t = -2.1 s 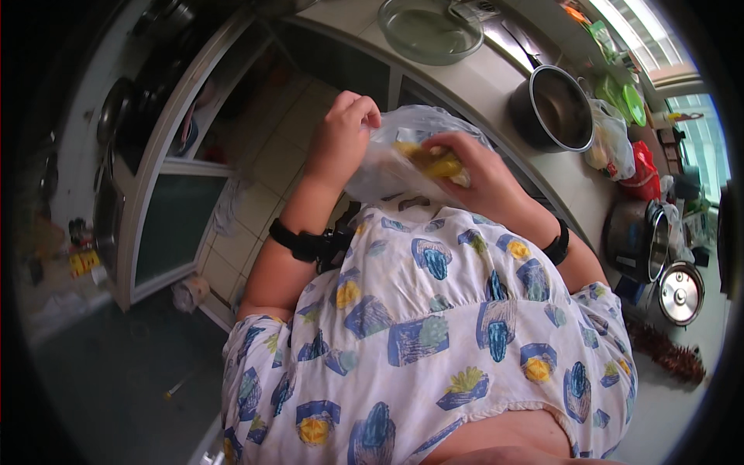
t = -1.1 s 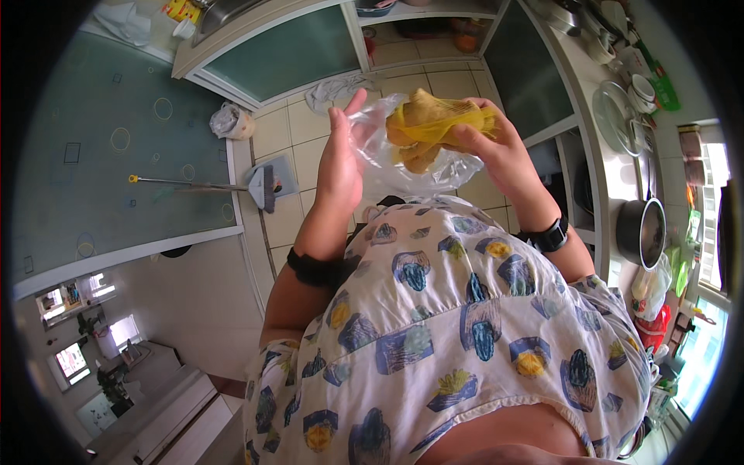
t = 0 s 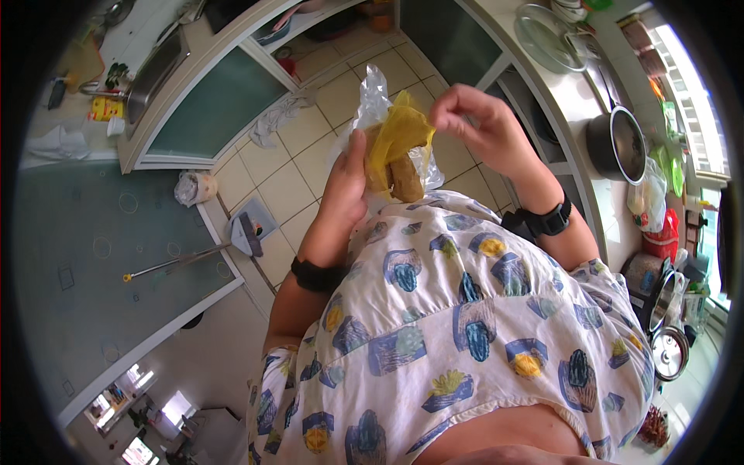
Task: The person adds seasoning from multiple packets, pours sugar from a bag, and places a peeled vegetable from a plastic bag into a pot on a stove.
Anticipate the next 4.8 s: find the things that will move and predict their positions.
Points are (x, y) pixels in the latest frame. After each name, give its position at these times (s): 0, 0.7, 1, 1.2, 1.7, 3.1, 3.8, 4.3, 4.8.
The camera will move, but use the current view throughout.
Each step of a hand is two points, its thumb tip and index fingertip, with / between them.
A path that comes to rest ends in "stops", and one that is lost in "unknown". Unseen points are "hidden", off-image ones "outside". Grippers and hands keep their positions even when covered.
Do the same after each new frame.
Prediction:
clear plastic bag: (374, 122) (464, 124) (447, 102) (430, 90) (470, 111) (430, 118) (462, 71) (464, 73) (433, 126)
yellow mesh bag of ginger: (398, 149) (475, 105) (489, 100) (491, 103) (441, 95) (469, 145) (488, 139) (519, 111) (462, 137)
left hand: (357, 131)/(385, 128) (444, 91)/(466, 87) (427, 81)/(430, 63) (419, 71)/(426, 63) (420, 56)/(434, 64) (423, 103)/(435, 106) (457, 92)/(460, 73) (502, 144)/(520, 105) (332, 103)/(348, 81)
right hand: (429, 126)/(430, 119) (495, 126)/(497, 105) (521, 110)/(514, 91) (526, 109)/(509, 94) (505, 117)/(491, 114) (481, 142)/(484, 122) (503, 139)/(497, 119) (496, 120)/(523, 89) (477, 147)/(490, 105)

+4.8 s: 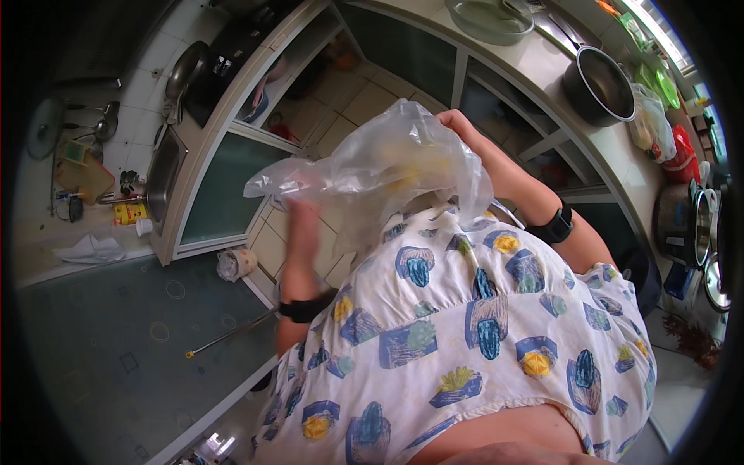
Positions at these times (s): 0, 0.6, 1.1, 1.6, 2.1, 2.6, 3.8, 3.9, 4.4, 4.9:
clear plastic bag: (389, 169) (346, 157) (344, 146) (351, 151) (328, 146) (337, 155) (351, 137) (345, 133) (375, 131) (374, 134)
yellow mesh bag of ginger: (416, 169) (372, 153) (357, 141) (382, 150) (301, 142) (348, 160) (389, 156) (385, 144) (365, 132) (372, 130)
left hand: (298, 183)/(310, 153) (336, 138)/(376, 119) (335, 128)/(375, 110) (338, 148)/(377, 132) (316, 146)/(350, 121) (328, 158)/(357, 137) (357, 162)/(374, 142) (354, 162)/(371, 143) (366, 167)/(381, 152) (367, 176)/(375, 154)
right hand: (434, 172)/(431, 126) (350, 131)/(355, 122) (328, 98)/(334, 94) (336, 132)/(340, 115) (299, 102)/(308, 100) (322, 133)/(334, 123) (371, 92)/(375, 88) (379, 101)/(384, 100) (364, 149)/(361, 117) (371, 152)/(362, 130)

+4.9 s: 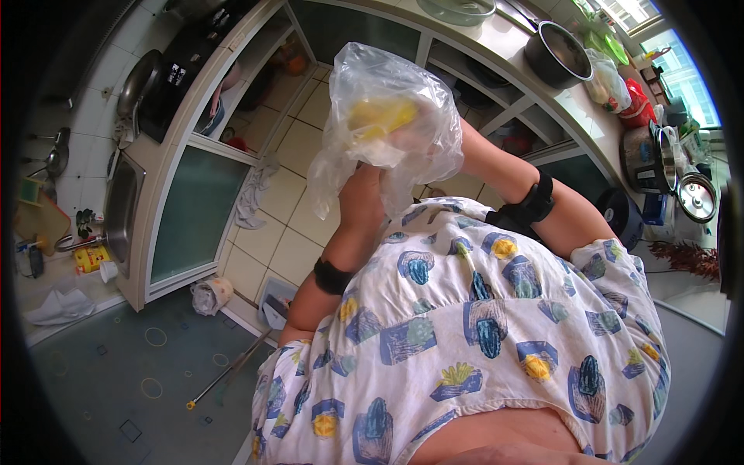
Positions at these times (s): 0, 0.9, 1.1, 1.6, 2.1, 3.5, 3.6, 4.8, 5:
clear plastic bag: (386, 122) (329, 128) (337, 128) (369, 136) (376, 130) (492, 75) (491, 75) (508, 77) (554, 125)
yellow mesh bag of ginger: (384, 119) (392, 124) (397, 118) (409, 133) (425, 139) (536, 72) (532, 75) (553, 76) (583, 135)
left hand: (383, 170)/(387, 145) (370, 154)/(374, 131) (370, 152)/(374, 129) (390, 146)/(403, 126) (394, 141)/(410, 124) (527, 108)/(512, 79) (481, 78)/(505, 79) (487, 82)/(511, 82) (540, 129)/(554, 126)
right hand: (387, 142)/(372, 119) (395, 112)/(376, 105) (404, 97)/(384, 98) (428, 141)/(415, 101) (437, 116)/(417, 108) (557, 63)/(548, 50) (555, 68)/(547, 56) (591, 43)/(572, 41) (612, 137)/(609, 119)

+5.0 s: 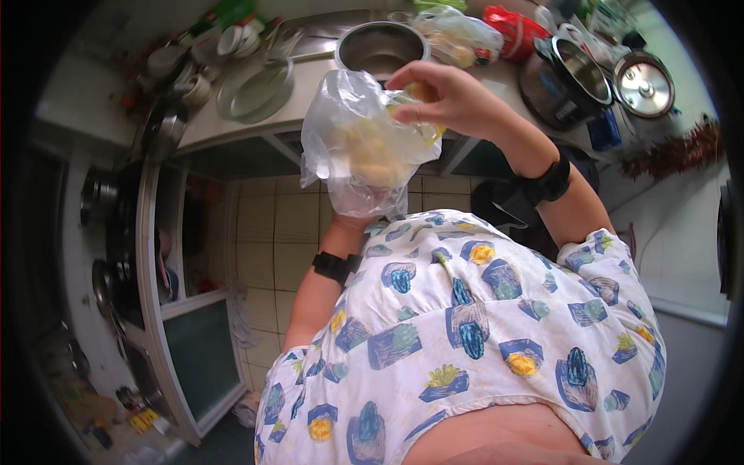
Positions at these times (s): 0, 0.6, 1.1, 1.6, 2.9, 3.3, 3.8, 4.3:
clear plastic bag: (363, 139) (471, 93) (465, 91) (451, 101) (457, 83) (456, 87) (460, 57) outside
yellow mesh bag of ginger: (384, 134) (475, 96) (477, 95) (474, 114) (467, 119) (472, 94) (459, 78) (484, 19)
piece of ginger: hidden hidden hidden hidden (463, 70) (443, 65) (469, 43) (392, 45)
left hand: (335, 156)/(369, 139) (459, 88)/(476, 95) (445, 62)/(447, 66) (446, 85)/(457, 82) (453, 78)/(469, 63) (448, 71)/(441, 65) (471, 45)/(465, 42) (397, 48)/(388, 43)
right hand: (398, 113)/(392, 90) (499, 73)/(486, 74) (488, 85)/(481, 86) (496, 112)/(489, 111) (475, 105)/(476, 113) (496, 81)/(493, 79) (469, 72)/(475, 65) outside

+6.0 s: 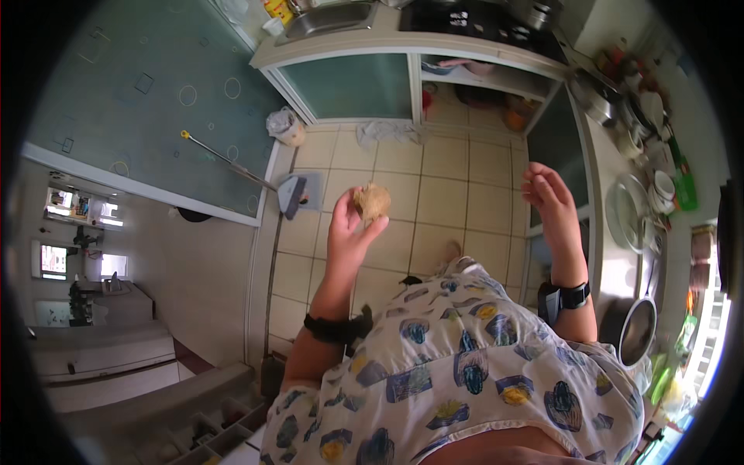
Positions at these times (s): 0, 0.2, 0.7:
piece of ginger: (372, 202) (320, 164) (267, 102)
left hand: (384, 219)/(359, 187) (331, 172)/(312, 156) (274, 102)/(261, 100)
right hand: (547, 178)/(539, 168) (448, 108)/(441, 109) (310, 61)/(307, 69)

